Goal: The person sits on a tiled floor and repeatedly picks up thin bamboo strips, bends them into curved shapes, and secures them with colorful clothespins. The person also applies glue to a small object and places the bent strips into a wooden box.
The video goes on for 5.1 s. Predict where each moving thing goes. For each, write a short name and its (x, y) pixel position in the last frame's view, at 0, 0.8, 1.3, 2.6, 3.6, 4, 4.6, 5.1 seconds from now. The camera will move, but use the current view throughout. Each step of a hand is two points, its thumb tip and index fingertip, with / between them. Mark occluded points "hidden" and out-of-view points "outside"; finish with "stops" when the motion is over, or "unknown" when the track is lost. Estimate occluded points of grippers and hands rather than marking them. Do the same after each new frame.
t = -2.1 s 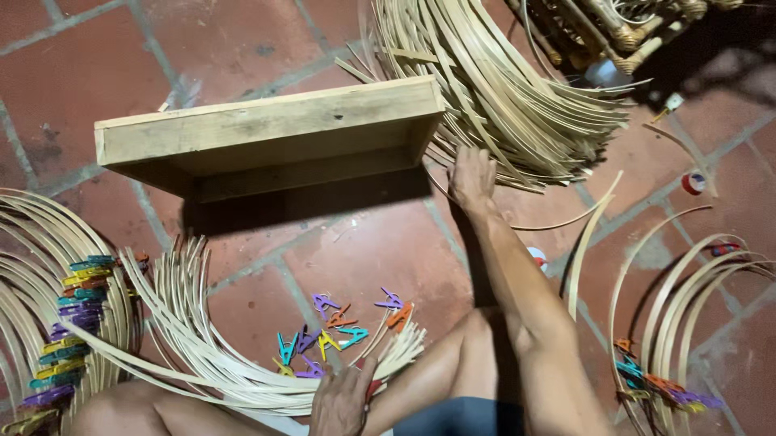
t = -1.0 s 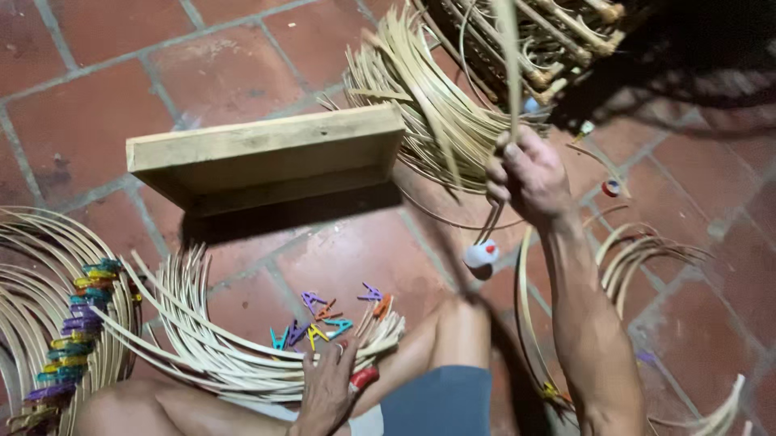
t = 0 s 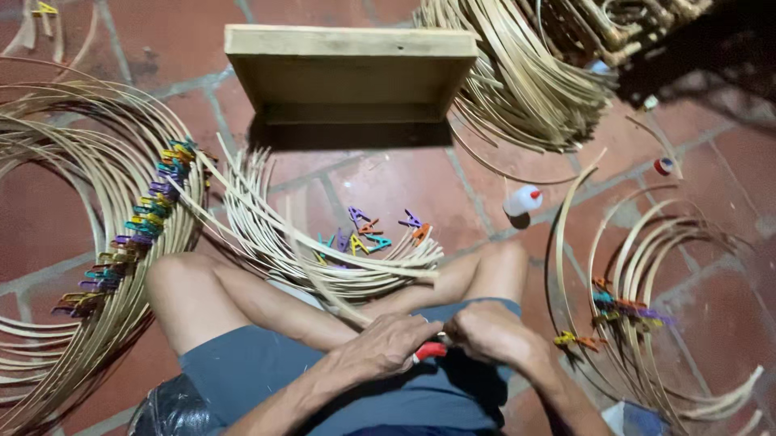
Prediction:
bunch of thin bamboo strips: (325, 294) (325, 285) (312, 294) (288, 294) hidden hidden hidden hidden
left hand: (427, 343)/(440, 325) (431, 310)/(455, 285) (412, 351)/(430, 321) (394, 307)/(397, 293) (383, 260)/(387, 248) (371, 266)/(385, 247) (378, 256)/(379, 238) (364, 252)/(364, 231)
right hand: (454, 340)/(459, 337) (492, 281)/(467, 277) (447, 298)/(434, 313) (345, 150)/(343, 145) (574, 353)/(574, 350) (574, 368)/(571, 366) (527, 188)/(533, 180) (482, 133)/(485, 121)

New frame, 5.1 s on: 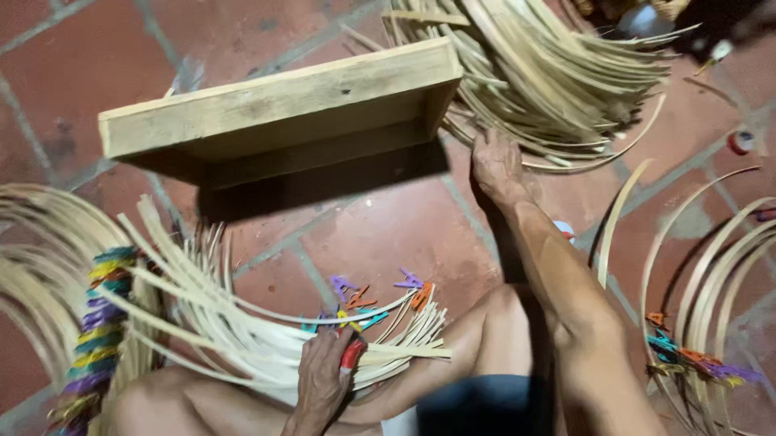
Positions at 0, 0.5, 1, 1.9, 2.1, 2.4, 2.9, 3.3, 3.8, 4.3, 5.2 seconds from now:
bunch of thin bamboo strips: (533, 166) (570, 150) outside (473, 199) outside (711, 191) (256, 317) (292, 228) (270, 203) (247, 240) outside
left hand: (354, 354)/(349, 329) (344, 355)/(339, 331) (348, 349)/(347, 326) (384, 335)/(384, 303) (312, 358)/(325, 329) (280, 330)/(294, 309) (256, 340)/(308, 323) (341, 294)/(341, 274) (339, 226)/(350, 224) (295, 239)/(335, 230) outside
right hand: (477, 154)/(479, 137) (499, 137)/(510, 135) outside (432, 267)/(438, 236) (635, 169)/(599, 152) (527, 264)/(518, 254) (346, 415)/(337, 398) (352, 307)/(352, 295) (363, 265)/(361, 254) (370, 286)/(370, 283) outside/(522, 388)

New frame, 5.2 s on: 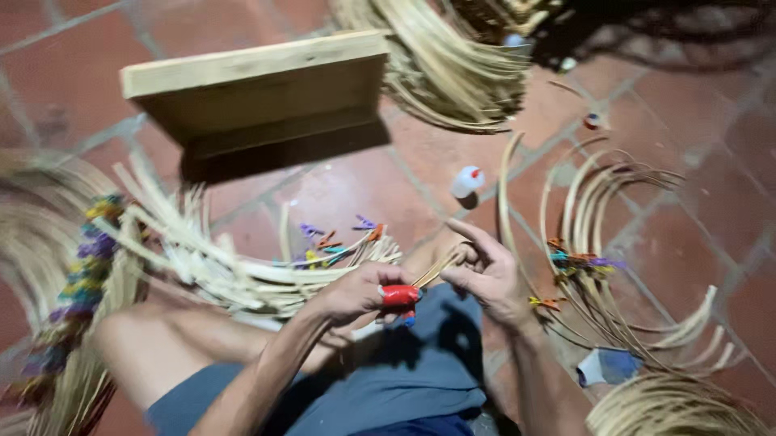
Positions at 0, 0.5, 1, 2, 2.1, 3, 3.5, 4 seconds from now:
bunch of thin bamboo strips: (291, 317) (324, 315) (301, 335) (309, 341) (305, 342) (298, 352) (301, 352) (265, 261)
left hand: (413, 300)/(419, 304) (447, 308)/(461, 314) (443, 322)/(452, 329) (432, 347)/(429, 338) (429, 349)/(428, 340) (431, 347)/(433, 331) (434, 358)/(438, 343) (363, 269)/(363, 256)
right hand: (439, 278)/(442, 239) (475, 286)/(501, 247) (486, 280)/(463, 277) (443, 290)/(439, 319) (438, 292)/(437, 322) (471, 294)/(452, 316) (457, 304)/(452, 330) (476, 151)/(473, 149)

